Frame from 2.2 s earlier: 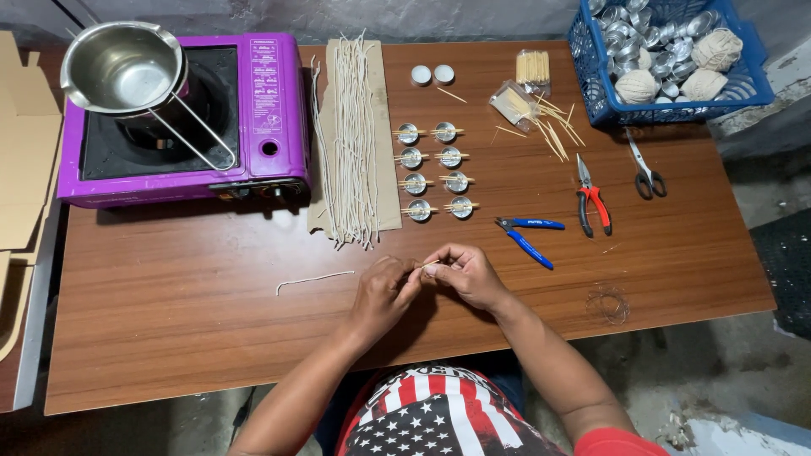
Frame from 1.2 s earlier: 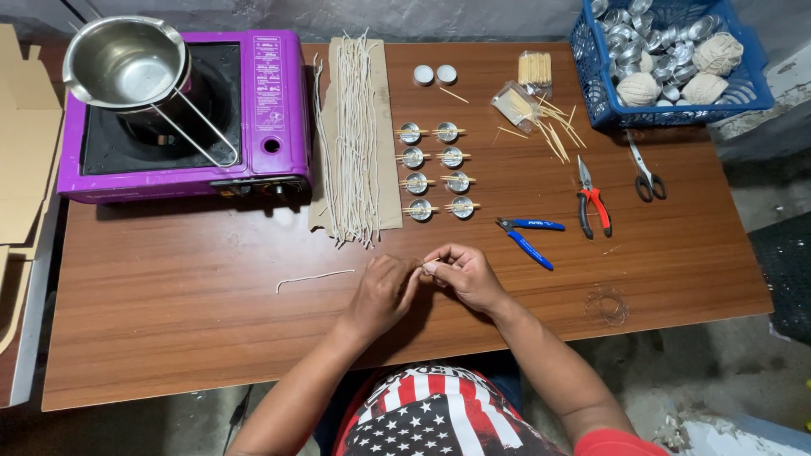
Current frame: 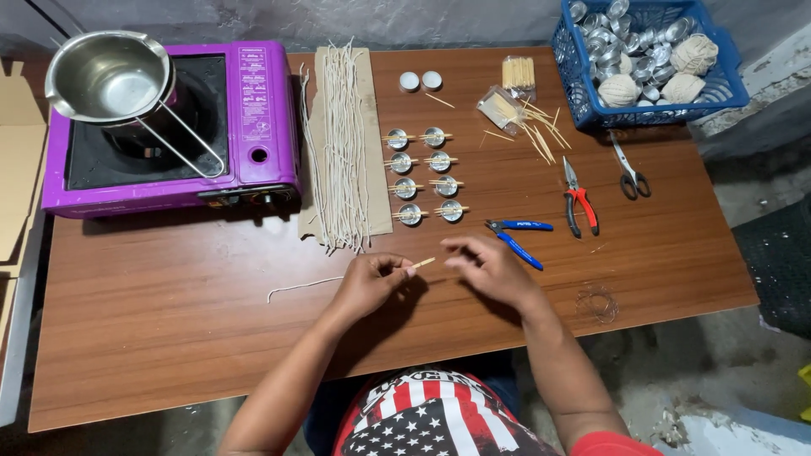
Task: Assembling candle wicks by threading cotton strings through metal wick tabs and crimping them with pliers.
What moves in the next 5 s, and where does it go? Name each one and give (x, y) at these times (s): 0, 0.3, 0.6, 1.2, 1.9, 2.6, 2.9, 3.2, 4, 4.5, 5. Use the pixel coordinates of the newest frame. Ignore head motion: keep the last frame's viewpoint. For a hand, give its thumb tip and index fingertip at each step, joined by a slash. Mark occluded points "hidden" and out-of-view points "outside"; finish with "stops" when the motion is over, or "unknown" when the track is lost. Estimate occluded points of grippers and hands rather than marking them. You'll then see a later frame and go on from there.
red and black needle-nose pliers: (575, 195) (575, 195) (579, 193) (628, 118) (682, 129) (521, 260) (467, 267) (439, 285) (433, 282) (429, 285) (436, 285)
wooden toothpick wick holder: (419, 263) (406, 252) (408, 250) (412, 249) (408, 249) (406, 253) stops
left hand: (411, 273)/(412, 269) (404, 258)/(404, 253) (401, 258)/(403, 252) (404, 256)/(406, 244) (402, 258)/(408, 243) (404, 262)/(404, 253) (403, 261)/(403, 255) (406, 263)/(406, 256) (402, 257)/(401, 253) (403, 262)/(402, 257) (404, 264)/(404, 258)
right hand: (447, 262)/(442, 244) (608, 196)/(609, 190) (585, 203)/(587, 201) (619, 145)/(633, 137) (649, 128)/(645, 125) (526, 285)/(545, 290) (467, 289)/(490, 298) (447, 301)/(465, 314) (437, 301)/(448, 312) (434, 302)/(445, 316) (435, 313)/(454, 315)

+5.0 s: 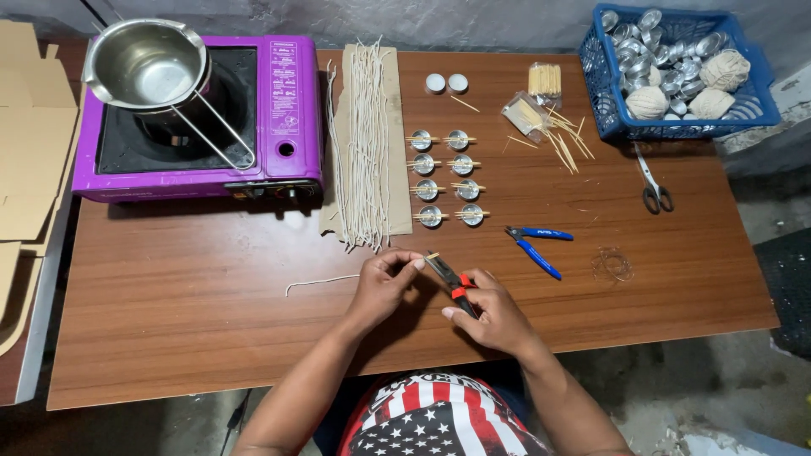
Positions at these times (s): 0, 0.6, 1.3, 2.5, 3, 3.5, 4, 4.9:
wooden toothpick wick holder: (426, 258) (426, 261) (428, 261) (429, 269) (434, 296) (435, 297) (435, 299) (436, 277)
left hand: (423, 264)/(424, 258) (424, 265)/(424, 261) (427, 266)/(424, 260) (425, 274)/(426, 270) (430, 301)/(431, 296) (431, 304)/(434, 298) (432, 304)/(434, 296) (433, 283)/(432, 276)
right hand: (451, 315)/(470, 318) (452, 311)/(466, 315) (448, 296)/(457, 305) (455, 308)/(473, 307) (470, 307)/(479, 307) (467, 307)/(485, 312) (467, 309)/(485, 311) (460, 312)/(477, 315)

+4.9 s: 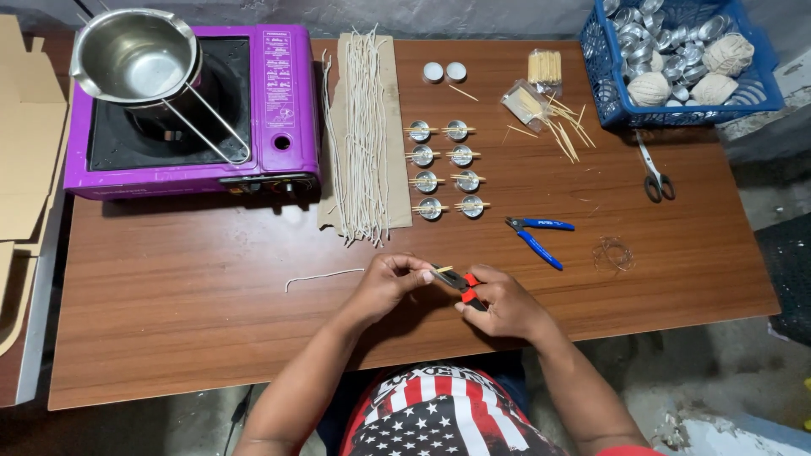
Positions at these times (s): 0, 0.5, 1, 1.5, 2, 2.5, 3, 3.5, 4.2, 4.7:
red and black needle-nose pliers: (468, 288) (464, 288) (462, 286) (461, 285) (474, 279) (465, 288) (467, 293) (558, 212) (559, 172) (563, 177)
wooden toothpick wick holder: (437, 271) (438, 266) (436, 260) (435, 260) (433, 256) (432, 256) (438, 259) (427, 249) (426, 245) (428, 260)
left hand: (434, 278)/(434, 270) (433, 270)/(433, 264) (430, 265)/(430, 260) (430, 265)/(430, 259) (429, 261)/(430, 254) (430, 261)/(429, 255) (434, 263)/(434, 257) (419, 256)/(423, 249) (419, 255)/(421, 249) (427, 265)/(426, 259)
right hand: (462, 306)/(479, 309) (457, 305)/(474, 314) (452, 303)/(473, 313) (452, 303)/(472, 314) (457, 307)/(481, 315) (461, 312)/(485, 314) (462, 315)/(483, 321) (542, 237)/(571, 249) (547, 189)/(568, 192) (439, 260)/(435, 256)

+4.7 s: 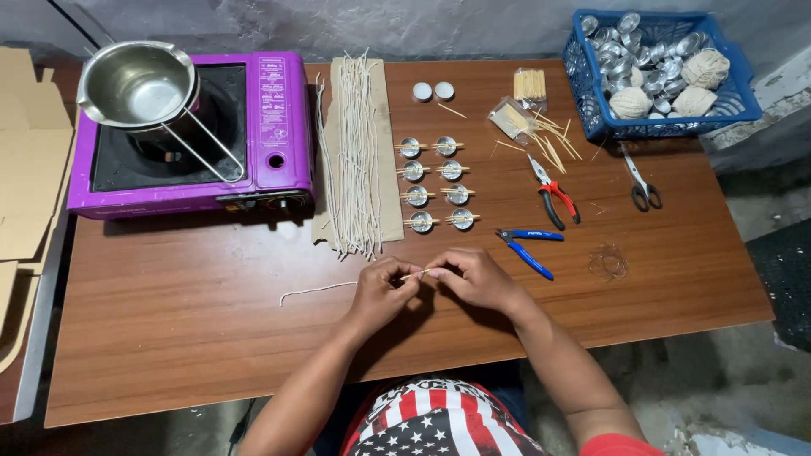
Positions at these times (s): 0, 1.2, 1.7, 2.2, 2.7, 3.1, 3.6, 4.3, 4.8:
wooden toothpick wick holder: (419, 272) (425, 274) (434, 264) (434, 264) (425, 269) (422, 274) (423, 280) (422, 287) (418, 276)
short white wick piece: hidden hidden (400, 280) (402, 271) (409, 267) (410, 273) (410, 281) (414, 288) (410, 279)
left hand: (419, 277)/(418, 271) (413, 277)/(419, 266) (392, 286)/(394, 280) (398, 275)/(397, 274) (406, 272)/(394, 262) (409, 278)/(389, 270) (412, 284)/(386, 274) (417, 294)/(389, 286) (407, 284)/(405, 279)
right hand: (429, 272)/(426, 268) (437, 274)/(434, 273) (443, 268)/(442, 268) (442, 265)/(441, 267) (436, 268)/(434, 270) (435, 272)/(435, 274) (435, 277)/(436, 280) (433, 285)/(436, 286) (428, 276)/(426, 275)

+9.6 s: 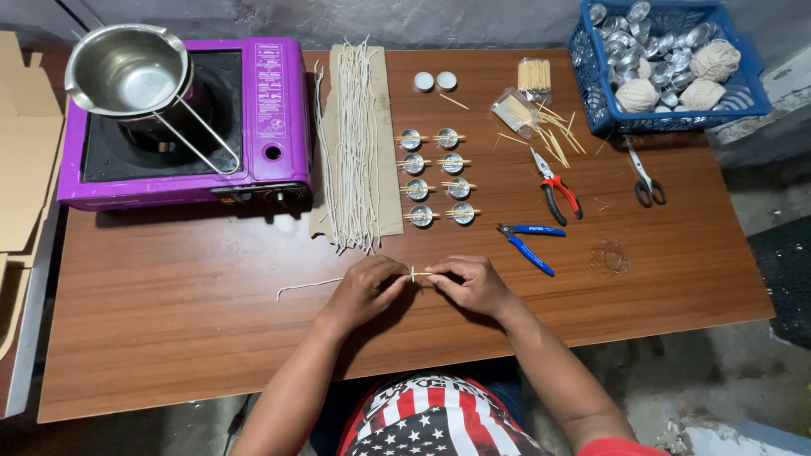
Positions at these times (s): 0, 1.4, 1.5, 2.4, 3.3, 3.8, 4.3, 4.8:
wooden toothpick wick holder: (418, 274) (403, 255) (402, 253) (395, 248) (397, 253) stops
short white wick piece: (412, 274) (398, 256) (396, 255) (389, 249) (392, 254) stops
empty aluminum tealight cup: hidden hidden hidden hidden (599, 85) (491, 138) (484, 139) (483, 139)
left hand: (409, 278)/(408, 273) (393, 263)/(392, 258) (391, 261)/(390, 258) (385, 256)/(385, 252) (387, 262)/(387, 257) stops
right hand: (429, 277)/(426, 274) (597, 93)/(586, 82) (622, 80)/(621, 67) (625, 78)/(626, 72) (584, 104)/(614, 68) (485, 154)/(495, 118) (480, 154)/(490, 120) (474, 158)/(472, 150)

